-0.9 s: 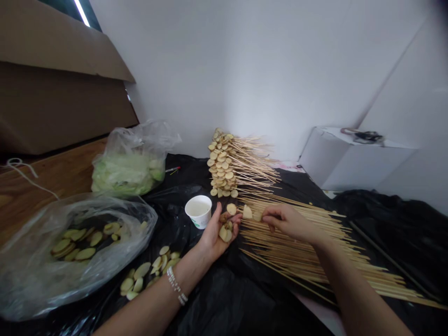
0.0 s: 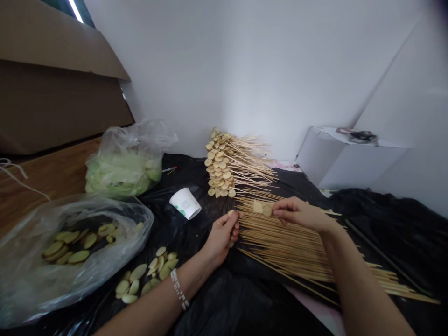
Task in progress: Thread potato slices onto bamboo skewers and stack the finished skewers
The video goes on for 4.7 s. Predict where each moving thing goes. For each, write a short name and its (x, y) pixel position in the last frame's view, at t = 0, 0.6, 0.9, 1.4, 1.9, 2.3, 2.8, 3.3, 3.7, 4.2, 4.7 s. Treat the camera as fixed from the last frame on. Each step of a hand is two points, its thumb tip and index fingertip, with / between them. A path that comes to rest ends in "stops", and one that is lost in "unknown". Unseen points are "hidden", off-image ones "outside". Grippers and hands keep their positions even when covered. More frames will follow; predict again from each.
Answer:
bamboo skewer with potato slices: (267, 209) (257, 215) (255, 216) (253, 218) (253, 219) (251, 220) (248, 220) (246, 220) (245, 220) (244, 221) (241, 222)
round potato slice: (232, 214) (227, 212) stops
left hand: (238, 212)/(243, 216) (225, 208)/(233, 209) (229, 213)/(227, 207) (223, 210)/(225, 208) (225, 210)/(227, 209) (229, 211)/(229, 211) (228, 212)/(229, 213) (230, 212)/(229, 214) (229, 212)/(229, 213) (223, 207)/(224, 219) (224, 208)/(225, 220)
right hand: (274, 214)/(274, 220) (263, 218)/(267, 226) (261, 220)/(266, 229) (261, 222)/(266, 232) (261, 223)/(265, 232) (260, 225)/(262, 235) (257, 224)/(256, 234) (254, 223)/(253, 233) (253, 223)/(252, 233) (250, 225)/(251, 236) (248, 225)/(249, 237)

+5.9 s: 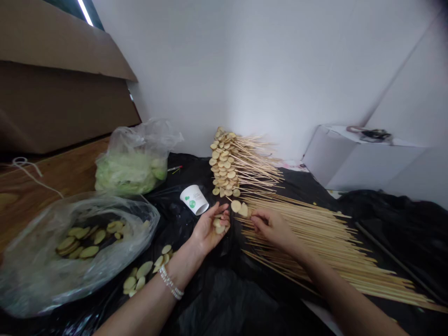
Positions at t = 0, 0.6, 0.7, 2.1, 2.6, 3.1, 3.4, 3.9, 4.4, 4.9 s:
bamboo skewer with potato slices: (249, 214) (245, 217) (246, 218) (248, 224) (246, 222) (246, 221) (231, 209) (244, 222) (257, 232) (261, 226)
handful of potato slices: (219, 225) (230, 239) hidden hidden hidden hidden (223, 230) (229, 243) (231, 257) (236, 250)
round potato slice: (236, 206) (232, 211) (233, 212) (230, 216) (226, 213) (224, 213) (212, 199) (230, 195) (263, 190) (272, 184)
left hand: (220, 204)/(226, 206) (244, 217)/(241, 219) (247, 219)/(243, 219) (245, 215)/(238, 221) (242, 213)/(235, 217) (249, 226)/(247, 218) (233, 208)/(231, 210) (245, 220)/(245, 228) (257, 244)/(258, 251) (251, 223)/(260, 235)
right hand: (252, 218)/(254, 229) (245, 220)/(248, 231) (245, 217)/(249, 232) (250, 232)/(250, 226) (244, 231)/(243, 221) (245, 230)/(240, 213) (248, 223)/(245, 222) (249, 215)/(246, 220) (260, 205)/(257, 213) (266, 199)/(262, 205)

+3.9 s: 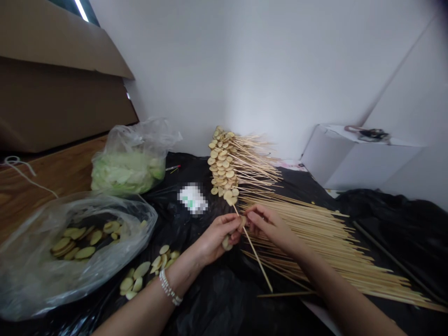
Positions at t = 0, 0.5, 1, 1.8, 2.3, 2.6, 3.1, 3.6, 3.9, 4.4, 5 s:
bamboo skewer with potato slices: (242, 222) (256, 232) (260, 226) (258, 229) (247, 224) (248, 225) (247, 223) (242, 223) (265, 212) (262, 214) (253, 220)
handful of potato slices: (227, 243) (230, 257) (234, 249) (233, 253) (229, 246) hidden hidden hidden (220, 230) (220, 227) (224, 228)
round potato slice: (228, 195) (262, 190) (270, 183) (264, 187) (254, 193) (258, 197) (256, 199) (250, 198) (263, 186) (248, 193) (240, 202)
left hand: (244, 220)/(244, 227) (256, 244)/(256, 251) (250, 223)/(258, 235) (258, 237)/(256, 249) (248, 219)/(248, 233) (249, 221)/(248, 236) (247, 218)/(247, 232) (244, 216)/(246, 228) (225, 208)/(233, 208) (222, 222)/(228, 207) (227, 215)/(233, 210)
right hand: (247, 215)/(245, 219) (258, 205)/(256, 213) (265, 199)/(261, 204) (261, 201)/(259, 207) (247, 213)/(242, 218) (260, 202)/(255, 203) (251, 210)/(251, 214) (246, 216)/(243, 218) (264, 200)/(262, 203) (259, 205)/(261, 215) (253, 212)/(252, 219)

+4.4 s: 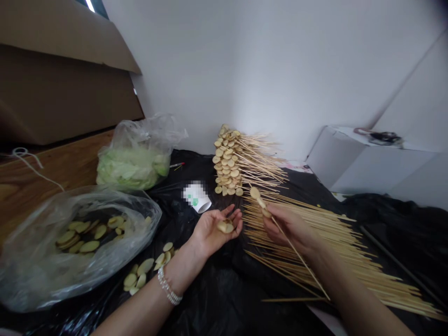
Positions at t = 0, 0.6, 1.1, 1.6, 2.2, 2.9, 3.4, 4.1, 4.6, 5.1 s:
bamboo skewer with potato slices: (269, 215) (259, 221) (257, 216) (257, 216) (256, 219) (257, 221) (257, 223) (253, 223) (259, 210) (257, 210)
white paper cup with green logo: (197, 197) (197, 197) (197, 197) (197, 197) (197, 197) (197, 197) (197, 197) (197, 197) (197, 197) (212, 204)
round potato slice: (255, 193) (246, 202) (242, 202) (240, 206) (239, 211) (239, 213) (239, 215) (237, 215) (244, 198) (242, 199)
small wedge-shaped potato slice: hidden (231, 223) (231, 214) (225, 205) (225, 203) (224, 202) (224, 202) (226, 205) (236, 189) (234, 190)
left hand: (227, 221)/(233, 206) (232, 215)/(237, 209) (229, 210)/(232, 205) (227, 206)/(225, 207) (224, 205)/(226, 200) (222, 205)/(221, 200) (224, 207)/(222, 202) (231, 209)/(228, 208) (219, 192)/(222, 195) (204, 195)/(202, 199)
right hand: (266, 206)/(267, 216) (260, 212)/(257, 220) (257, 219)/(251, 215) (257, 220)/(264, 231) (259, 224)/(269, 237) (259, 226)/(269, 238) (260, 228)/(269, 239) (257, 228)/(264, 239) (262, 215)/(268, 229) (260, 216)/(266, 230)

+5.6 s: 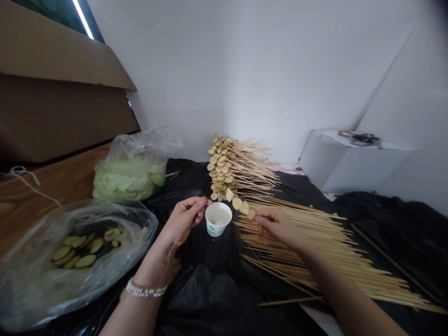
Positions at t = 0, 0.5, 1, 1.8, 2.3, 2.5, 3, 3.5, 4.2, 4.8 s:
bamboo skewer with potato slices: (251, 214) (256, 206) (264, 191) (230, 157) hidden hidden hidden hidden hidden hidden
white paper cup with green logo: (218, 219) (219, 221) (217, 240) stops
round potato slice: (237, 203) (243, 194) (252, 179) hidden hidden hidden hidden hidden hidden hidden
small wedge-shaped potato slice: (230, 194) (236, 185) (246, 171) hidden hidden hidden hidden hidden hidden hidden
left hand: (208, 198)/(212, 204) (215, 208)/(214, 209) (217, 224)/(218, 225) (200, 198)/(205, 204) stops
right hand: (255, 219)/(260, 232) (259, 213)/(260, 219) (269, 197)/(270, 198) (233, 159)/(230, 162) (268, 184)/(264, 186) (295, 217)/(292, 219) (307, 290)/(306, 300) (320, 267)/(310, 268) (274, 208)/(270, 211) (272, 209)/(269, 212)

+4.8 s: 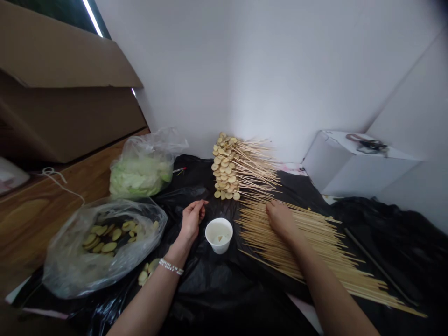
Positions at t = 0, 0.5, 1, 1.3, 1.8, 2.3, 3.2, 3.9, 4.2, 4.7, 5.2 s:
clear plastic bag of potato slices: (105, 245) (105, 245) (105, 245) (105, 245) (105, 245) (105, 245) (105, 245) (127, 224) (115, 233) (90, 260) (90, 260)
handful of potato slices: hidden (205, 209) (212, 218) (210, 224) (174, 244) (170, 265) stops
left hand: (205, 201)/(207, 204) (208, 193)/(212, 189) (210, 205)/(216, 195) (204, 231)/(214, 199) (185, 242)/(184, 228) (184, 245)/(184, 232) (80, 241)/(41, 238) (107, 170)/(103, 175) (84, 210)/(46, 197) unknown
right hand: (271, 210)/(268, 212) (269, 209)/(265, 209) (266, 208)/(264, 210) (265, 209)/(264, 211) (264, 210)/(264, 212) (263, 210)/(263, 213) (262, 212)/(262, 215) stops

